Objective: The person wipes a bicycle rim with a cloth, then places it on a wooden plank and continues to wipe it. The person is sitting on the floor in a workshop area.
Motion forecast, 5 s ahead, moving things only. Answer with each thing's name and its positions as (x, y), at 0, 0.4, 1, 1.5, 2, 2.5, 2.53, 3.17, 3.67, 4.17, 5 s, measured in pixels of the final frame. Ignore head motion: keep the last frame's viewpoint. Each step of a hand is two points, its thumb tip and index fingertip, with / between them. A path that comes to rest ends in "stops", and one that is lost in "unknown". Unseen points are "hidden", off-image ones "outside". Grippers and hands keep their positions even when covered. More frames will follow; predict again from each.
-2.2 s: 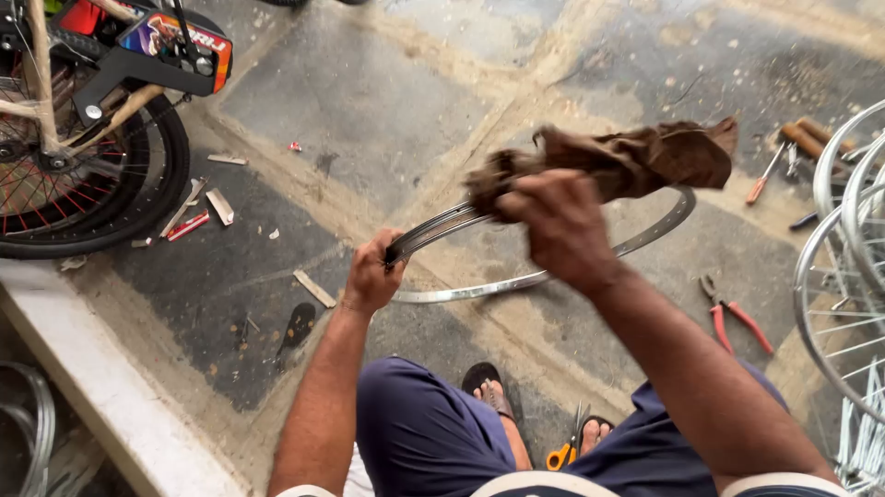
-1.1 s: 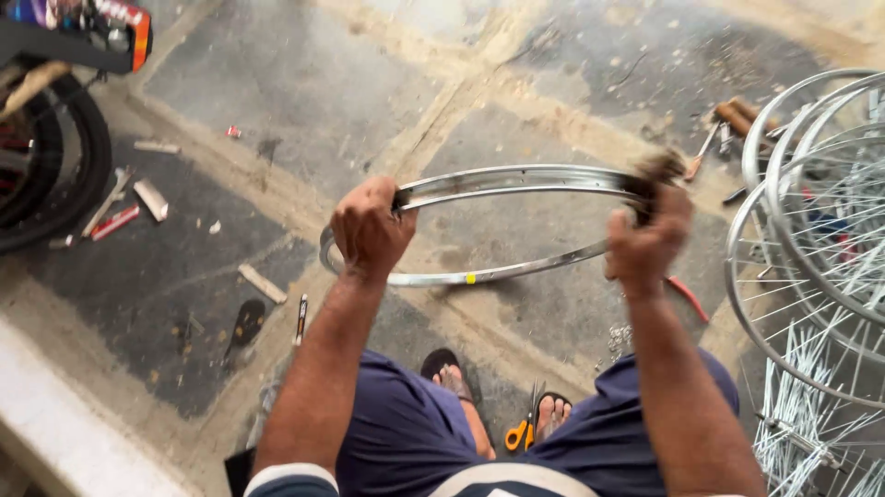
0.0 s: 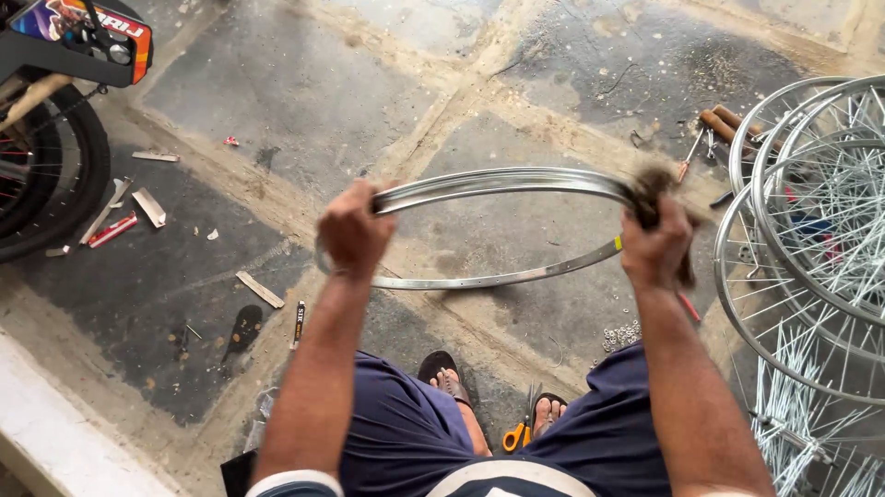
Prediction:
silver bicycle rim: (484, 228) (496, 222) (517, 235) (477, 225) (480, 230) (501, 228) (493, 224) (435, 224) (427, 227) (432, 225) (436, 223)
brown cloth rag: (661, 204) (601, 152) (607, 198) (630, 179) (627, 245) (646, 199) (652, 214) (470, 224) (451, 301) (476, 278) (496, 351)
left hand: (396, 178)/(381, 199) (420, 181)/(416, 193) (456, 194)/(450, 182) (394, 185)/(381, 194) (389, 181)/(371, 195) (433, 164)/(413, 180) (415, 155)/(399, 169) (467, 166)/(440, 152) (436, 149)/(426, 140) (441, 145)/(437, 119) (447, 136)/(411, 112)
right hand: (624, 202)/(637, 190) (543, 180)/(533, 170) (543, 212)/(528, 201) (607, 209)/(617, 192) (628, 228)/(646, 219) (645, 221)/(645, 202) (640, 233)/(644, 213) (492, 250)/(482, 243) (467, 264)/(459, 260) (473, 228)/(464, 233) (487, 356)/(482, 340)

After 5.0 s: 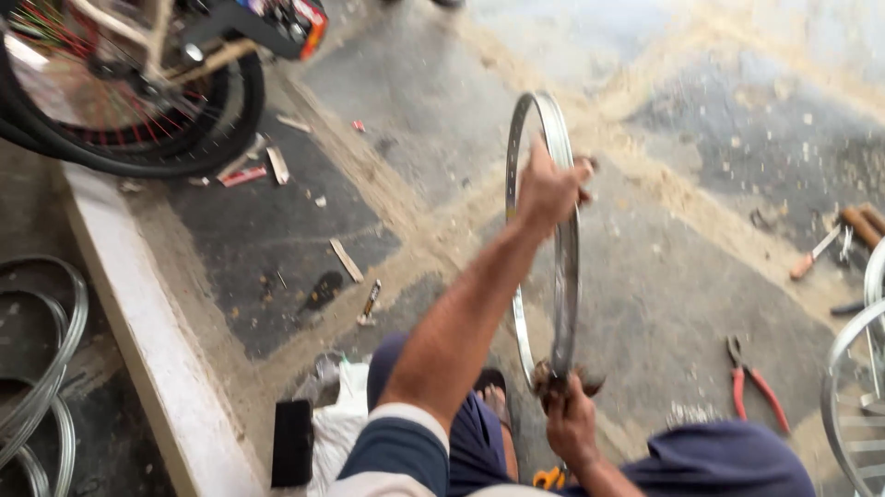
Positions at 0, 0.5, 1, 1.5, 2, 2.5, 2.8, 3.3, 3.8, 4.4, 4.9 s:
silver bicycle rim: (543, 242) (537, 241) (539, 220) (542, 210) (545, 222) (553, 226) (542, 225) (555, 222) (544, 229) (547, 224) (542, 214)
brown cloth rag: (564, 381) (531, 369) (551, 364) (550, 322) (564, 331) (567, 332) (535, 363) (544, 352) (564, 357) (551, 359) (565, 368)
left hand: (584, 163)/(552, 135) (574, 169)/(550, 140) (576, 164)/(559, 156) (577, 172)/(547, 154) (583, 176)/(543, 151) (595, 180)/(562, 158) (574, 167)/(543, 136) (607, 177)/(578, 145) (589, 164)/(572, 164) (591, 160)/(572, 155) (573, 160)/(544, 140)
right hand: (554, 383)/(553, 366) (543, 350)/(522, 355) (558, 300)/(544, 308) (567, 263)/(558, 262) (577, 251)/(564, 262) (588, 278)/(575, 289) (542, 355)/(537, 347) (571, 327)/(562, 318) (582, 289)/(563, 300) (574, 316)/(559, 319) (575, 297)/(563, 301)

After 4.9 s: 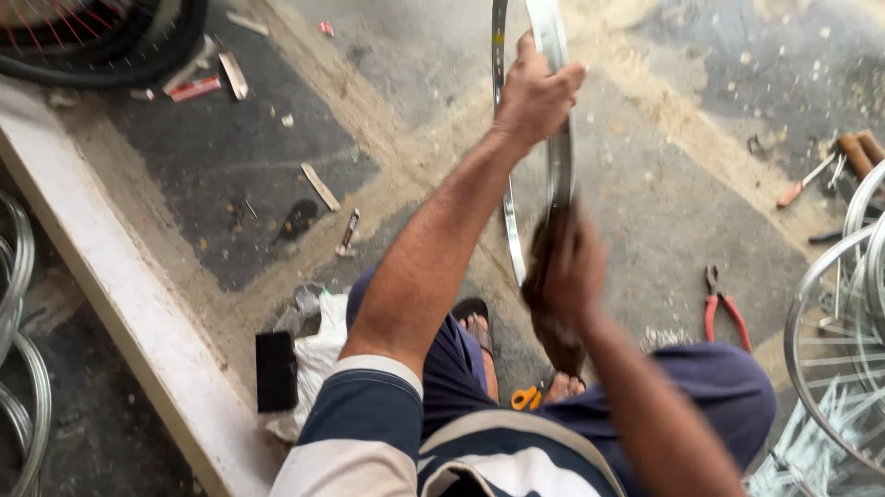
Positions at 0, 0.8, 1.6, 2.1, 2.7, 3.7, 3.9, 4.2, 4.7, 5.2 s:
silver bicycle rim: (535, 131) (541, 128) (722, 211) (684, 214) (671, 215) (573, 200) (591, 196) (578, 197) (599, 193) (557, 212)
brown cloth rag: (552, 297) (551, 294) (645, 189) outside (859, 195) (711, 227) (812, 182) (808, 191) (785, 164) (739, 208)
left hand: (574, 65)/(541, 41) (603, 73)/(594, 1) (637, 198)/(650, 173) (621, 216)/(630, 189) (593, 192)/(588, 185) (504, 184)/(509, 161) (495, 182)/(502, 154) (532, 152)/(544, 124) (498, 168)/(508, 122) (495, 171)/(497, 152)
right hand: (566, 224)/(553, 228) (563, 288)/(562, 282) (765, 163)/(733, 144) (752, 208)/(758, 173) (635, 195)/(641, 189) (735, 177)/(755, 187) (727, 170)/(745, 169) (665, 157)/(675, 158) (720, 162)/(735, 165) (710, 195)/(735, 192)

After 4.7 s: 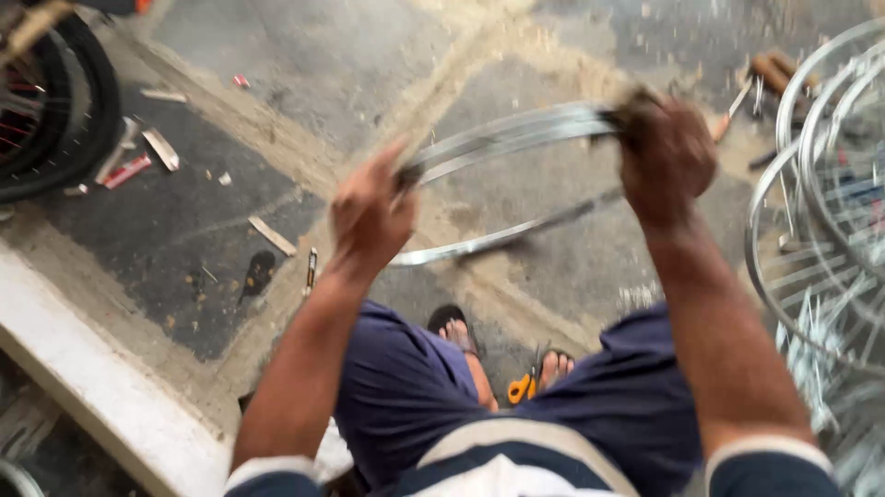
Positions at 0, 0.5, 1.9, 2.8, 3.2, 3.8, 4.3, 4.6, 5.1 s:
silver bicycle rim: (509, 184) (484, 208) (511, 161) (509, 153) (537, 170) (546, 175) (549, 174) (550, 181) (552, 174)
brown cloth rag: (643, 121) (638, 165) (624, 110) (715, 267) (719, 284) stops
left hand: (406, 184)/(399, 139) (408, 186)/(403, 168) (458, 140)/(436, 134) (503, 186)/(476, 116) (573, 182)/(529, 133) (589, 220)/(583, 199) (582, 224)/(576, 208) (578, 224)/(575, 207) (574, 217)/(569, 205)
right hand: (614, 125)/(628, 125) (627, 155)/(649, 146) (646, 111)/(661, 95) (737, 324)/(759, 293) (546, 345)/(540, 303) (512, 333)/(510, 306) (514, 342)/(516, 310) (523, 315)/(523, 310) (508, 328)/(511, 319)

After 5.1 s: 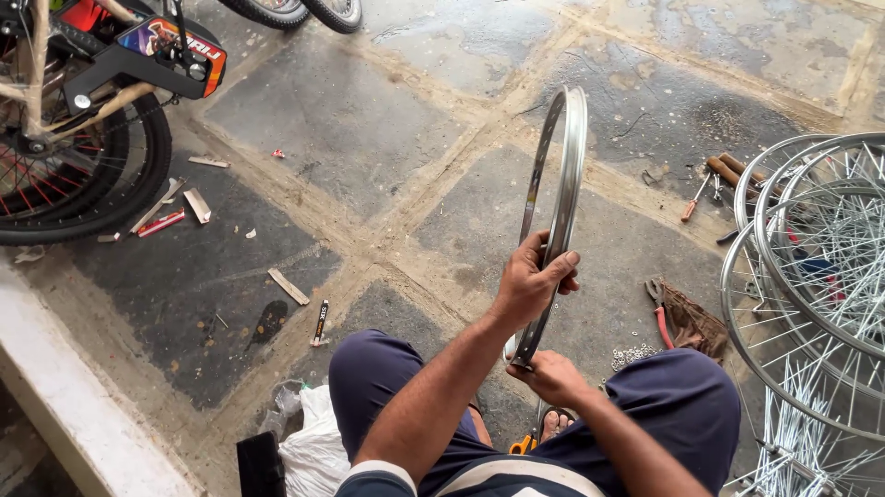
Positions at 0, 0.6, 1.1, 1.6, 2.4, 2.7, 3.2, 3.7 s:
silver bicycle rim: (550, 228) (546, 221) (546, 222) (536, 221) (527, 219) (525, 218) (528, 211) (540, 213)
left hand: (571, 256)/(566, 248) (569, 266)/(565, 254) (570, 262)/(564, 258) (564, 263)/(562, 251) (562, 263)/(560, 252) (556, 271)/(555, 259) (542, 259)/(552, 255) (537, 271)/(552, 255)
right hand: (510, 371)/(513, 365) (511, 366)/(515, 355) (506, 368)/(512, 358) (518, 362)/(523, 352) (513, 362)/(512, 347) (532, 341)/(533, 332) (516, 353)/(521, 353) (564, 286)/(562, 269)

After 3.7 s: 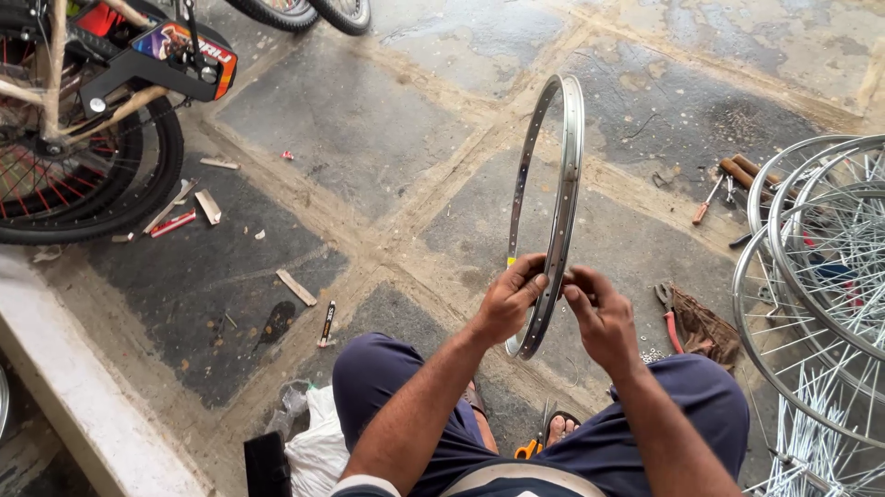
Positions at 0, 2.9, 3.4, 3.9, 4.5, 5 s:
silver bicycle rim: (545, 217) hidden hidden (512, 243) (490, 175) (500, 169)
white plastic bag: (317, 445) (338, 457) outside outside (364, 411) hidden
left hand: (542, 275)/(557, 258) (372, 412)/(364, 407) (377, 450)/(381, 451) (382, 419)/(377, 414) (434, 253)/(436, 250) (495, 147)/(511, 140)

